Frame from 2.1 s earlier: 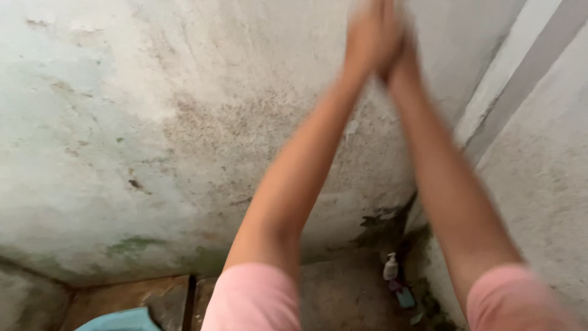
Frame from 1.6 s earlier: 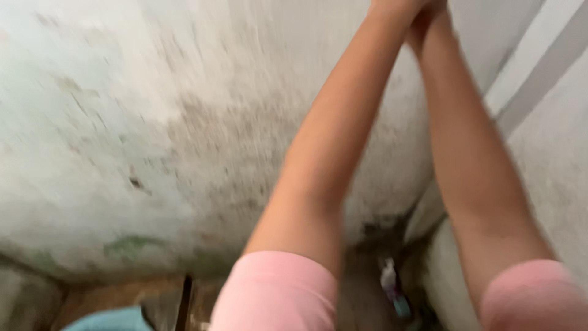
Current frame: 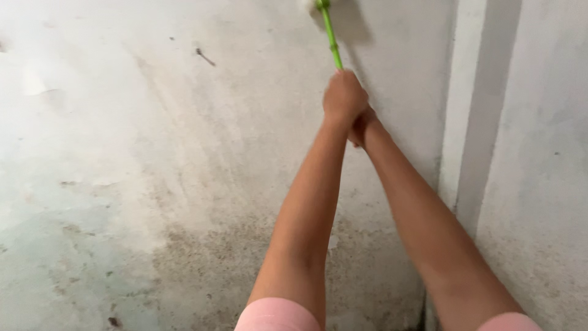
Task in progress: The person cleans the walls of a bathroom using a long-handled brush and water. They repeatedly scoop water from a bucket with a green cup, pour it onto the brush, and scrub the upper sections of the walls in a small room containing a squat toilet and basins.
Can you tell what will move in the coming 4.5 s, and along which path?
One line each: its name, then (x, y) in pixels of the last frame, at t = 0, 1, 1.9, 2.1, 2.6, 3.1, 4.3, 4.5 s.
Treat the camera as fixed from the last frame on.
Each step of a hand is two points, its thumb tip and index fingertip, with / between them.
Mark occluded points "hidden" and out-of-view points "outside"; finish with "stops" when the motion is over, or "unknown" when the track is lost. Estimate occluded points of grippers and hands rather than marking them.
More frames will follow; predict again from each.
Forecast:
green-handled toilet brush: (334, 50) (333, 118) (361, 180) (366, 118) (378, 163) (376, 192) (362, 131) (381, 82)
left hand: (359, 96)/(355, 95) (358, 163)/(351, 157) (381, 220)/(371, 203) (393, 167)/(383, 160) (402, 204)/(393, 199) (396, 221)/(387, 215) (371, 170)/(365, 163) (384, 118)/(387, 121)
right hand: (346, 117)/(339, 118) (338, 168)/(335, 165) (366, 233)/(367, 226) (367, 174)/(367, 174) (391, 215)/(392, 231) (389, 258)/(395, 269) (380, 179)/(373, 192) (391, 133)/(385, 141)

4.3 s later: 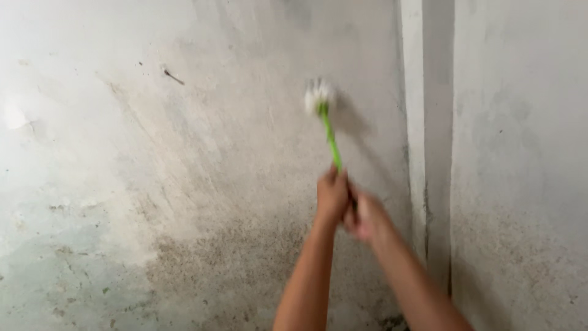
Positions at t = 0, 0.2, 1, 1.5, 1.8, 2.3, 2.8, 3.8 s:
green-handled toilet brush: (332, 140) (343, 94) (327, 156) (330, 159) (344, 79) (364, 95) (350, 93) (352, 97)
left hand: (343, 175)/(339, 169) (351, 126)/(355, 128) (340, 187)/(336, 182) (340, 190)/(334, 184) (350, 112)/(350, 115) (367, 127)/(363, 132) (356, 113)/(360, 124) (355, 118)/(354, 125)
right hand: (353, 182)/(346, 195) (357, 139)/(351, 147) (342, 195)/(336, 209) (343, 196)/(330, 204) (354, 121)/(345, 132) (369, 136)/(356, 142) (358, 121)/(354, 138) (354, 130)/(341, 137)

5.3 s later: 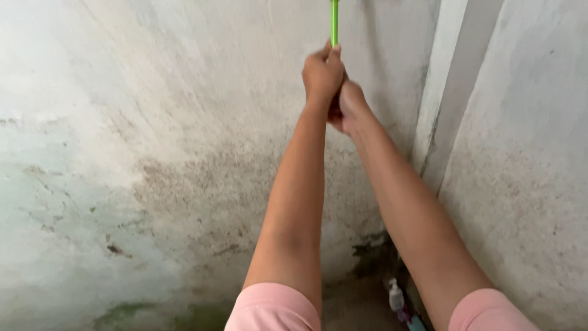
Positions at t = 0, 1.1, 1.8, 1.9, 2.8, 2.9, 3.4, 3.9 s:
green-handled toilet brush: (334, 18) (290, 97) (327, 48) (340, 41) (326, 123) (327, 116) (378, 47) (353, 50)
left hand: (336, 50)/(334, 54) (303, 130)/(300, 128) (329, 93)/(327, 87) (341, 79)/(340, 79) (306, 160)/(310, 154) (307, 154)/(311, 149) (365, 77)/(361, 78) (348, 110)/(347, 109)
right hand: (335, 67)/(320, 81) (306, 136)/(293, 144) (332, 106)/(321, 119) (343, 101)/(332, 116) (323, 127)/(334, 110) (322, 119)/(335, 100) (381, 30)/(375, 36) (355, 65)/(354, 67)

